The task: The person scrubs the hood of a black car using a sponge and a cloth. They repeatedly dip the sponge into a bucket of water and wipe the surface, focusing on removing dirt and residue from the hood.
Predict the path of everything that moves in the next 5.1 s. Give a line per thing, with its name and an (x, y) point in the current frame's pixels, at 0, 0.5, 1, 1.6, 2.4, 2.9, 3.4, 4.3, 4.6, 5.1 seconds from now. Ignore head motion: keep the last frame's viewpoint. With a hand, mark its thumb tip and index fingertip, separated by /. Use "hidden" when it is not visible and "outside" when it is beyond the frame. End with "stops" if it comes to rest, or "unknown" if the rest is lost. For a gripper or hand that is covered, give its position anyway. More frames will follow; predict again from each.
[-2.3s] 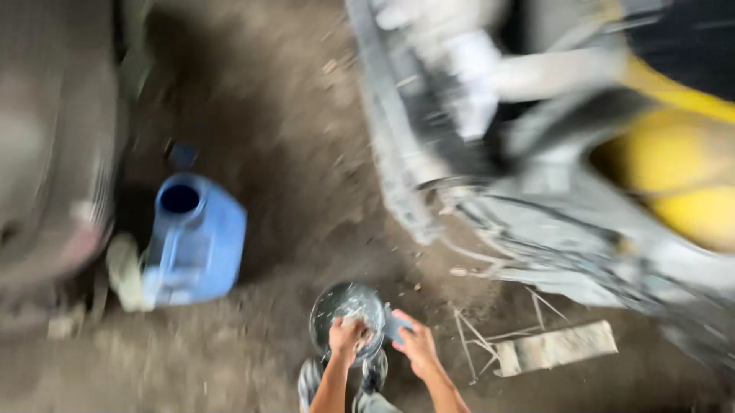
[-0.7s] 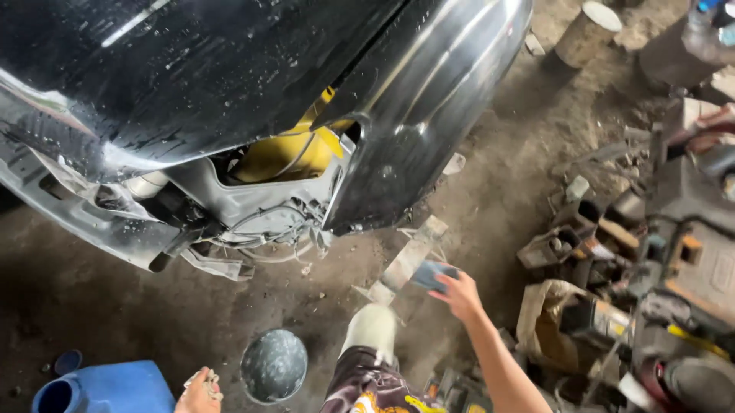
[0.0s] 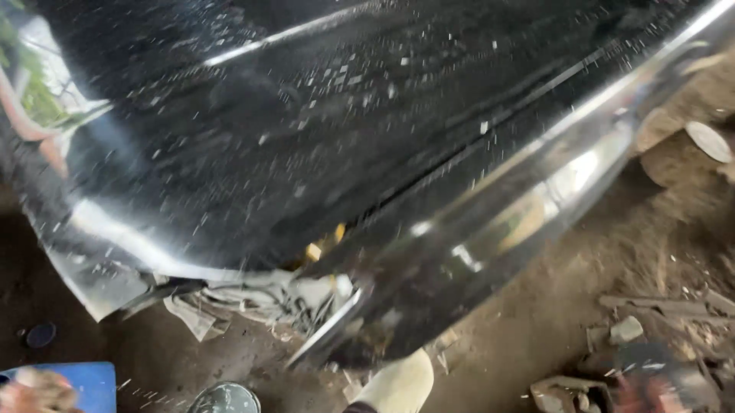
beige cloth rag: (44, 388) (131, 251) (287, 299) (316, 137) (288, 180) (282, 173) (267, 173) (270, 183) (358, 88) (565, 24)
gray-blue sanding sponge: (643, 361) (597, 193) (499, 158) (525, 64) (460, 112) (447, 107) (487, 53) (443, 79) (572, 38) (621, 63)
left hand: (49, 390)/(47, 387) (116, 238)/(105, 231) (283, 283)/(258, 271) (347, 139)/(329, 128) (307, 183)/(292, 167) (302, 178)/(286, 162) (291, 178)/(273, 165) (283, 182)/(263, 170) (368, 92)/(368, 96) (565, 47)/(564, 30)
right hand: (648, 376)/(640, 367) (582, 200)/(599, 180) (514, 148)/(492, 134) (486, 94)/(494, 70) (425, 141)/(430, 122) (420, 133)/(428, 105) (455, 85)/(468, 62) (439, 106)/(432, 87) (577, 32)/(563, 26) (630, 58)/(623, 51)

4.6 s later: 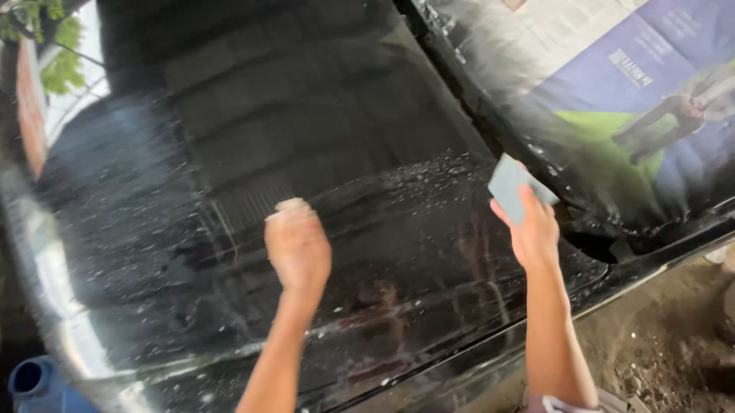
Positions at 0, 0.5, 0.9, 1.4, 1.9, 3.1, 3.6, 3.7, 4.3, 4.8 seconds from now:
beige cloth rag: (289, 210) (506, 186) (306, 203) (279, 228) (400, 157) (170, 210) (160, 214) (159, 220) (175, 225) (184, 222)
gray-blue sanding sponge: (519, 189) (561, 224) (469, 222) (453, 229) (541, 229) (394, 156) (316, 180) (313, 193) (349, 185) (278, 190)
left hand: (299, 214)/(298, 219) (502, 208)/(504, 191) (320, 216)/(314, 206) (295, 234)/(280, 222) (428, 176)/(422, 169) (188, 205)/(176, 202) (189, 215)/(174, 209) (188, 219)/(171, 212) (201, 223)/(188, 215) (204, 226)/(194, 215)
right hand: (523, 187)/(515, 172) (567, 226)/(568, 209) (467, 255)/(471, 197) (464, 244)/(453, 202) (543, 230)/(543, 208) (379, 174)/(393, 145) (311, 200)/(319, 178) (307, 215)/(315, 191) (333, 203)/(340, 188) (274, 210)/(272, 189)

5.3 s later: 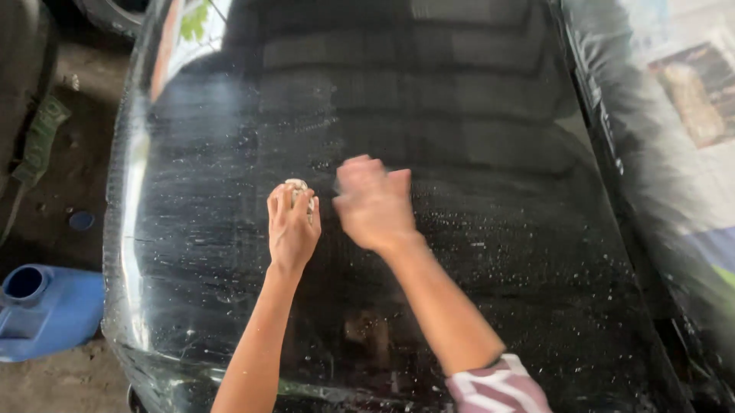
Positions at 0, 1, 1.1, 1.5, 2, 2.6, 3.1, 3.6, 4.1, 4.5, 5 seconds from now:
beige cloth rag: (297, 192) (389, 159) (406, 150) (418, 131) (420, 131) (420, 130) (422, 133) (486, 99) (495, 102) (502, 98) (508, 84)
gray-blue sanding sponge: (356, 178) (481, 143) (569, 132) (606, 110) (548, 132) (594, 138) (585, 104) (573, 92) (599, 125) (585, 73) (546, 44)
left hand: (314, 202)/(311, 194) (405, 172)/(402, 163) (420, 160)/(419, 155) (435, 142)/(430, 135) (435, 140)/(430, 135) (437, 138)/(430, 134) (441, 144)/(434, 139) (498, 121)/(495, 113) (512, 122)/(507, 111) (519, 120)/(514, 111) (525, 102)/(523, 94)
right hand: (360, 198)/(366, 181) (472, 162)/(487, 136) (524, 134)/(545, 114) (567, 113)/(589, 94) (532, 142)/(560, 116) (568, 140)/(600, 117) (570, 114)/(590, 86) (559, 101)/(579, 71) (578, 125)/(594, 94) (570, 81)/(588, 52) (527, 58)/(547, 33)

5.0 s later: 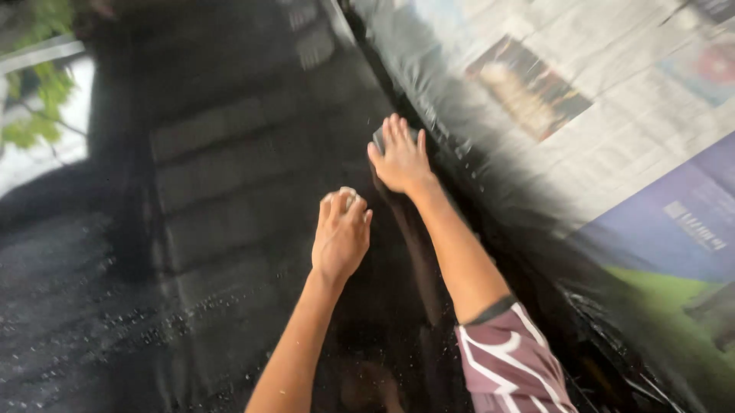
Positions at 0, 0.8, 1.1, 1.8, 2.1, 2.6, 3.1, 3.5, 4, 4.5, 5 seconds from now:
beige cloth rag: (347, 195) (353, 191) (356, 195) (361, 190) (358, 186) (362, 192) (360, 190) (359, 191) (356, 188) (534, 303) (405, 100)
gray-blue sanding sponge: (390, 138) (465, 254) (401, 136) (410, 132) (491, 287) (424, 171) (420, 145) (423, 166) (486, 271) (598, 315) (602, 304)
left hand: (369, 210)/(365, 202) (376, 206)/(368, 196) (379, 210)/(371, 199) (384, 207)/(376, 197) (382, 203)/(372, 193) (384, 204)/(376, 194) (383, 205)/(374, 197) (383, 204)/(375, 195) (377, 203)/(371, 192) (510, 317)/(524, 306) (409, 120)/(408, 109)
right hand: (374, 155)/(391, 126) (444, 263)/(454, 220) (385, 146)/(404, 118) (393, 141)/(412, 115) (470, 297)/(483, 252) (414, 183)/(427, 150) (409, 159)/(426, 128) (410, 176)/(424, 144) (473, 290)/(480, 245) (596, 323)/(593, 291) (592, 314)/(617, 282)

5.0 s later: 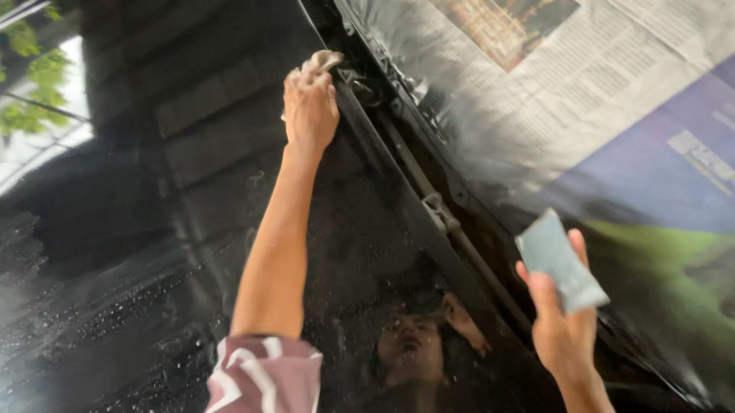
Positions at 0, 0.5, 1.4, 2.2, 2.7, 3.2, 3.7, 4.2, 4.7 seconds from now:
beige cloth rag: (320, 65) (435, 214) (206, 251) (252, 294) (345, 326) (323, 370) outside outside outside
gray-blue sanding sponge: (558, 264) (560, 280) (415, 225) (432, 275) (286, 314) (269, 345) (401, 369) (339, 391) outside
left hand: (331, 88)/(327, 75) (427, 254)/(430, 248) (231, 276)/(223, 262) (270, 294)/(251, 291) (343, 332)/(341, 320) (314, 391)/(310, 373) outside outside outside
right hand: (548, 278)/(573, 237) (547, 302)/(549, 270) (409, 253)/(423, 198) (418, 298)/(424, 255) (316, 318)/(317, 310) (301, 341)/(304, 342) (386, 382)/(389, 340) outside/(321, 384) outside

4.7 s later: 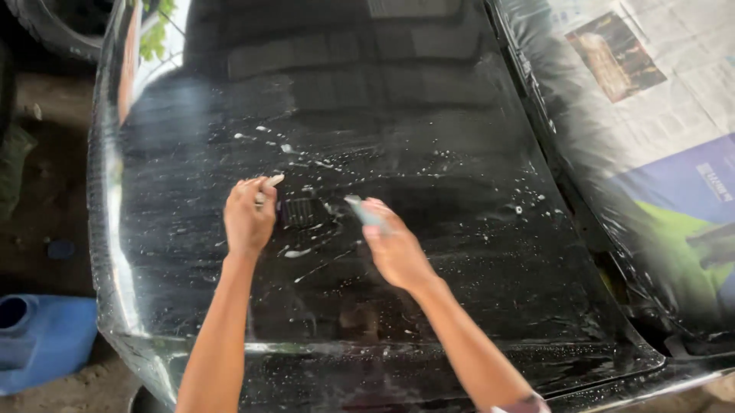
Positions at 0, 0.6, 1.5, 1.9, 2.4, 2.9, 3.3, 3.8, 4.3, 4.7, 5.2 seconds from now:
beige cloth rag: (268, 189) (575, 207) (400, 190) (531, 192) (168, 223) (176, 242) (376, 211) (297, 252) (209, 298) (272, 319) (277, 333)
gray-blue sanding sponge: (367, 215) (633, 297) (528, 256) (579, 265) (445, 265) (416, 289) (480, 301) (594, 327) (403, 322) (401, 326) (425, 338)
left hand: (269, 187)/(262, 177) (588, 233)/(589, 218) (425, 204)/(420, 218) (546, 204)/(545, 192) (179, 231)/(171, 212) (193, 241)/(163, 228) (403, 246)/(398, 242) (554, 356)/(558, 345) (244, 313)/(231, 303) (302, 334)/(283, 323) (292, 360)/(281, 343)
right hand: (369, 226)/(369, 205) (644, 301)/(627, 280) (543, 263)/(527, 257) (596, 274)/(577, 258) (461, 266)/(451, 257) (430, 293)/(419, 285) (496, 309)/(485, 290) (616, 345)/(609, 331) (423, 324)/(411, 312) (415, 325)/(406, 318) (412, 370)/(415, 351)

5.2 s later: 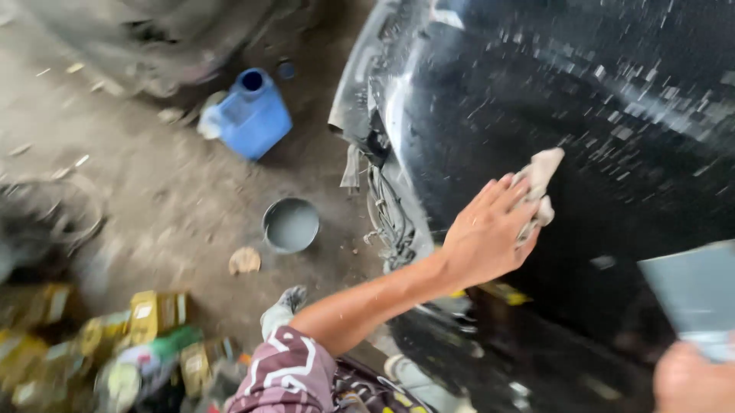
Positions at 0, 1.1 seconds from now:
beige cloth rag: (539, 184) (203, 304)
gray-blue sanding sponge: (695, 298) (306, 255)
left hand: (532, 221)/(535, 196) (203, 283)/(212, 287)
right hand: (651, 322)/(649, 310) (310, 252)/(311, 251)

